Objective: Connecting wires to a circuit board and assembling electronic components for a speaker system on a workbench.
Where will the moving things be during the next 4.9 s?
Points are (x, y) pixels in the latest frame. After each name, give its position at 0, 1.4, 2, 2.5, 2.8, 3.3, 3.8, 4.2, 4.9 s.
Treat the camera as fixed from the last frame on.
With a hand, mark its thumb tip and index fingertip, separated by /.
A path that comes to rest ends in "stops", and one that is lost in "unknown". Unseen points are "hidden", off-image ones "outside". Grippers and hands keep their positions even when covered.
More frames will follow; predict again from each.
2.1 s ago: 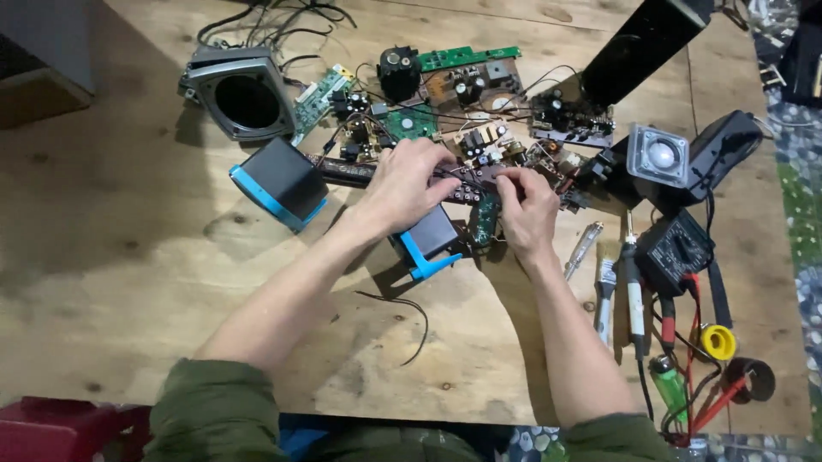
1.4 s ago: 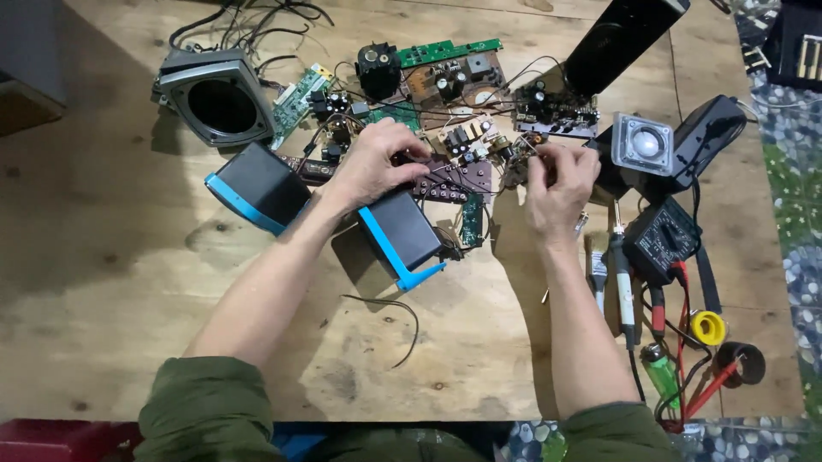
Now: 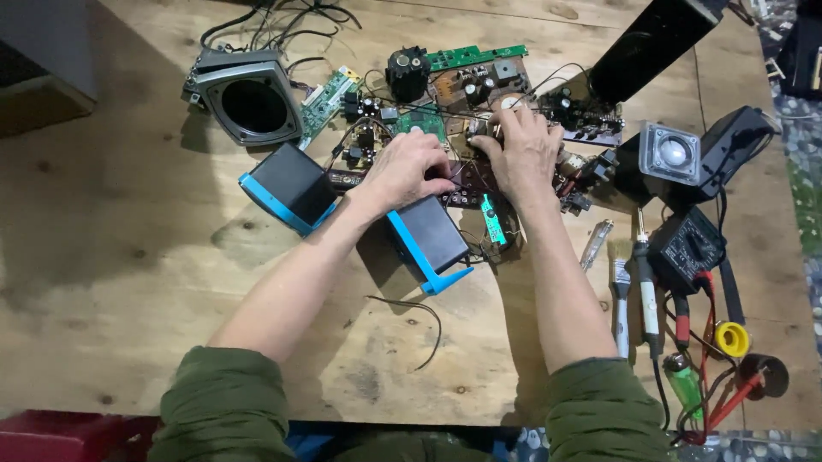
slim silver metal tool: (596, 244) (605, 246) (633, 275) (629, 272) stops
long maroon circuit board: (443, 184) (456, 192) (464, 194) (445, 192) (437, 169) stops
left hand: (451, 189)/(442, 178) (455, 194)/(443, 181) (456, 191)/(443, 182) (453, 189)/(441, 179) (450, 164)/(444, 158) (439, 163)/(436, 158) (445, 178)/(435, 168) (440, 168)/(433, 166) (436, 159)/(430, 162)
right hand: (472, 142)/(493, 123) (605, 268)/(614, 242) (642, 302)/(643, 293) (534, 199)/(534, 190) (485, 158)/(483, 151) (457, 185)/(458, 175) (464, 163)/(469, 160) (468, 161)/(463, 161) (450, 164)/(450, 159)

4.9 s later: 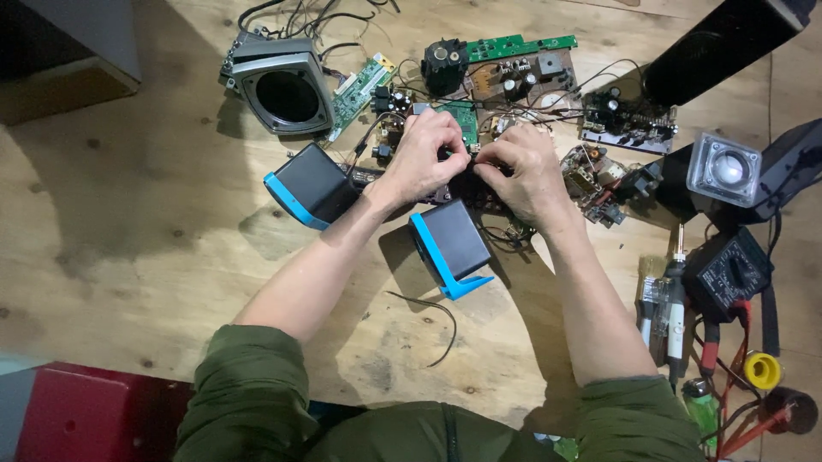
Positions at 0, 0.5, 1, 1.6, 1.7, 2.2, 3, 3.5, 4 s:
left hand: (466, 158)/(459, 161) (467, 149)/(465, 145) (482, 156)/(476, 155) (476, 157)/(469, 157) (477, 156)/(470, 158) (459, 160)/(454, 156) (441, 152)/(442, 147) (424, 155)/(423, 159) (418, 161)/(415, 153)
right hand: (479, 165)/(479, 160) (483, 163)/(485, 158) (489, 158)/(488, 153) (482, 157)/(485, 156) (480, 160)/(483, 155) (484, 162)/(491, 158) (486, 185)/(489, 183) (485, 179)/(489, 176) (483, 176)/(485, 172)

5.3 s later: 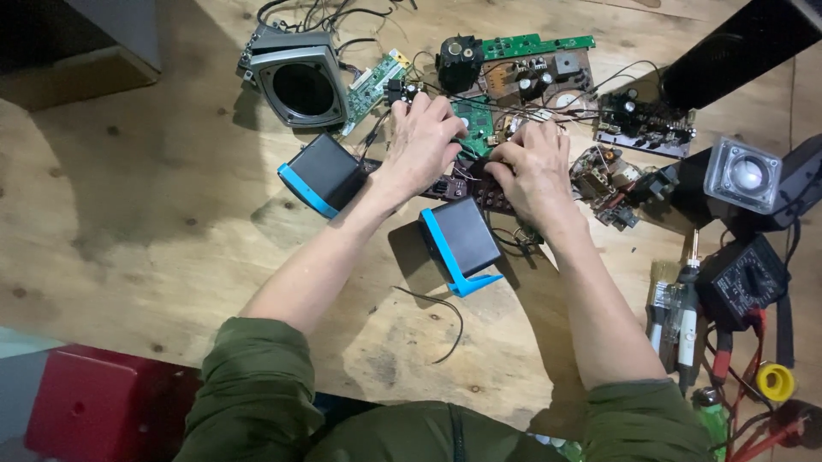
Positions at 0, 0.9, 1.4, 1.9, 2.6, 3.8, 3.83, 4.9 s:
long maroon circuit board: (460, 185) (460, 185) (460, 185) (460, 185) (444, 188) (458, 185) (458, 186) (479, 189)
black cable with thin wire ends: (473, 154) (476, 143) (444, 135) (434, 137) (452, 151) (477, 173) stops
short thin red wire: hidden hidden hidden hidden hidden (478, 72) (480, 73) (561, 257)
left hand: (456, 150)/(459, 138) (467, 146)/(467, 137) (392, 120)/(396, 93) (390, 139)/(393, 102) (404, 194)/(410, 190) (405, 186)/(409, 173) (409, 186)/(412, 168) (465, 174)/(461, 158)
right hand: (487, 165)/(496, 161) (480, 149)/(491, 147) (492, 150)/(495, 158) (477, 160)/(478, 162) (494, 157)/(494, 161) (474, 97)/(479, 97) (478, 101)/(484, 99) (555, 173)/(561, 166)

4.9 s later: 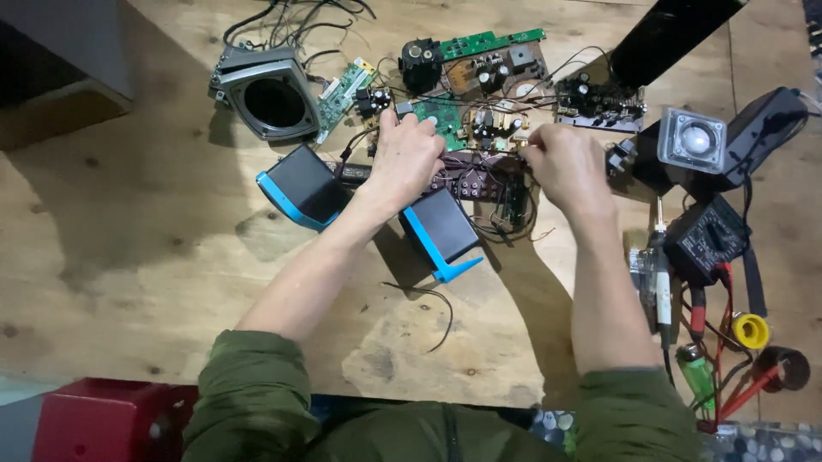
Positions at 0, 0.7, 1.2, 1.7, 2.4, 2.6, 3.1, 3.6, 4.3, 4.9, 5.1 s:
small black speaker with blue trim: (441, 232) (441, 232) (441, 232) (441, 232) (441, 232) (441, 232) (437, 248) (414, 266) (413, 261) (423, 229) (447, 213)
long maroon circuit board: (452, 177) (443, 174) (443, 174) (442, 174) (429, 181) stops
black cable with thin wire ends: (473, 163) (473, 163) (465, 162) (460, 163) (448, 155) (457, 151) (424, 147) (423, 147) (421, 149) (441, 155) (441, 153)
left hand: (440, 167)/(434, 151) (437, 169)/(433, 158) (439, 173)/(436, 166) (440, 175)/(435, 170) (444, 159)/(438, 156) (460, 162)/(451, 151) (414, 282)/(455, 218) (389, 296)/(434, 238) (390, 290)/(422, 223) (423, 240)/(427, 182) (452, 242)/(476, 189)
right hand: (524, 157)/(529, 150) (534, 151)/(543, 142) (511, 151)/(517, 146) (490, 159)/(501, 164) (464, 159)/(464, 157) (465, 162)/(467, 156) (464, 165)/(469, 158) (465, 160)/(470, 156) (456, 212)/(461, 216) (500, 159)/(495, 162) (500, 162)/(492, 159)

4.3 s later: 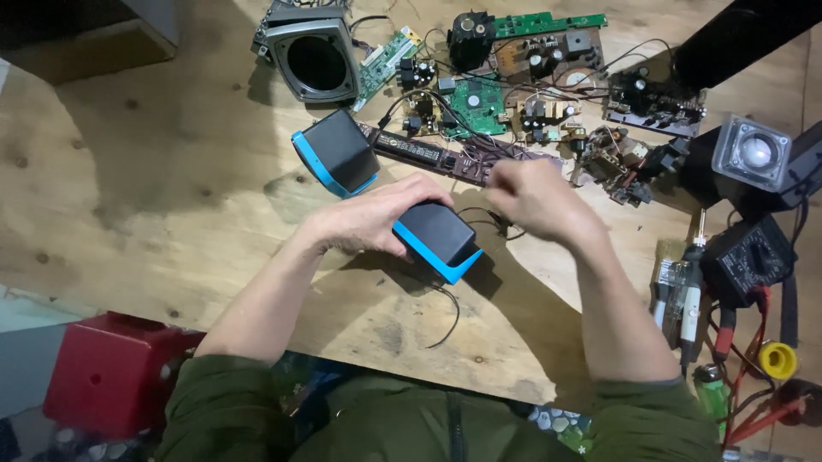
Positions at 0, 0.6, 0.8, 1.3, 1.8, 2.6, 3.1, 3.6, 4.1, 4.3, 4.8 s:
small black speaker with blue trim: (438, 240) (453, 208) (480, 195) (465, 194) (472, 201) (469, 200) (481, 214) (483, 234) stops
long maroon circuit board: (460, 163) (460, 163) (460, 163) (460, 163) (460, 163) (460, 163) (460, 163) (460, 163) (490, 165) stops
black cable with thin wire ends: (462, 126) (481, 135) (482, 133) (483, 135) (481, 135) (480, 134) (483, 136) (483, 136) (501, 145) (504, 142) (523, 143)
left hand: (411, 265)/(452, 203) (453, 219)/(466, 160) (482, 226)/(516, 174) (468, 229)/(465, 138) (457, 247)/(473, 153) (461, 239)/(459, 153) (455, 257)/(473, 178) (433, 246)/(466, 184) (488, 174)/(484, 164) (486, 163)/(482, 161) (486, 163)/(477, 160)
right hand: (489, 196)/(493, 201) (543, 147)/(538, 149) (543, 149)/(535, 145) (541, 157)/(532, 153) (539, 160)/(531, 154) (533, 168)/(528, 159) (530, 163)/(532, 158) (537, 144)/(539, 155) (556, 135)/(552, 146) (563, 133)/(556, 137) (567, 122)/(556, 125)

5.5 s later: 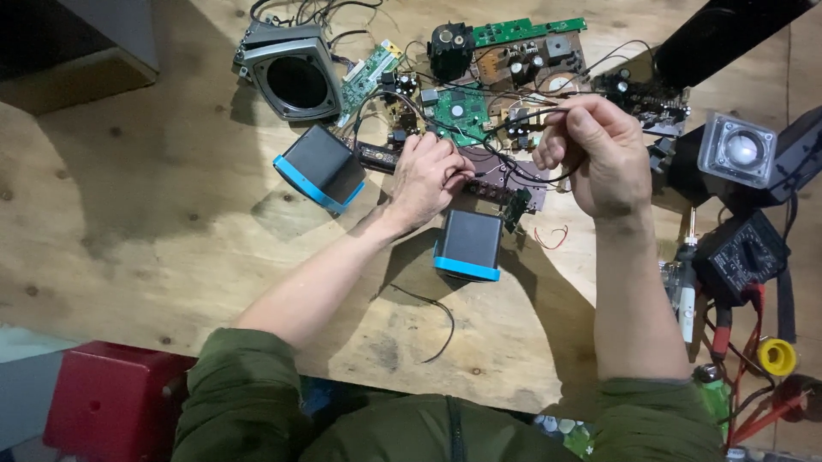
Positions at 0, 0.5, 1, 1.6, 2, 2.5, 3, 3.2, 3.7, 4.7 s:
small black speaker with blue trim: (469, 245) (469, 245) (469, 245) (469, 245) (469, 245) (470, 246) (440, 240) (435, 238) stops
black cable with thin wire ends: (503, 157) (496, 152) (488, 149) (490, 145) (502, 153) (492, 154) stops
left hand: (474, 175)/(468, 171) (445, 138)/(440, 128) (438, 130)/(439, 125) (435, 121)/(436, 118) (441, 128)/(435, 117) (469, 298)/(507, 215) (401, 233)/(487, 215) (388, 220)/(479, 207) (385, 218)/(476, 205) (382, 217)/(474, 205)
right hand: (572, 110)/(550, 115) (572, 113)/(549, 119) (564, 121)/(550, 132) (559, 124)/(544, 125) (564, 119)/(546, 119) (540, 134)/(546, 108) (495, 222)/(479, 211) (500, 221)/(489, 216) (504, 203)/(494, 201) (525, 191)/(510, 178)

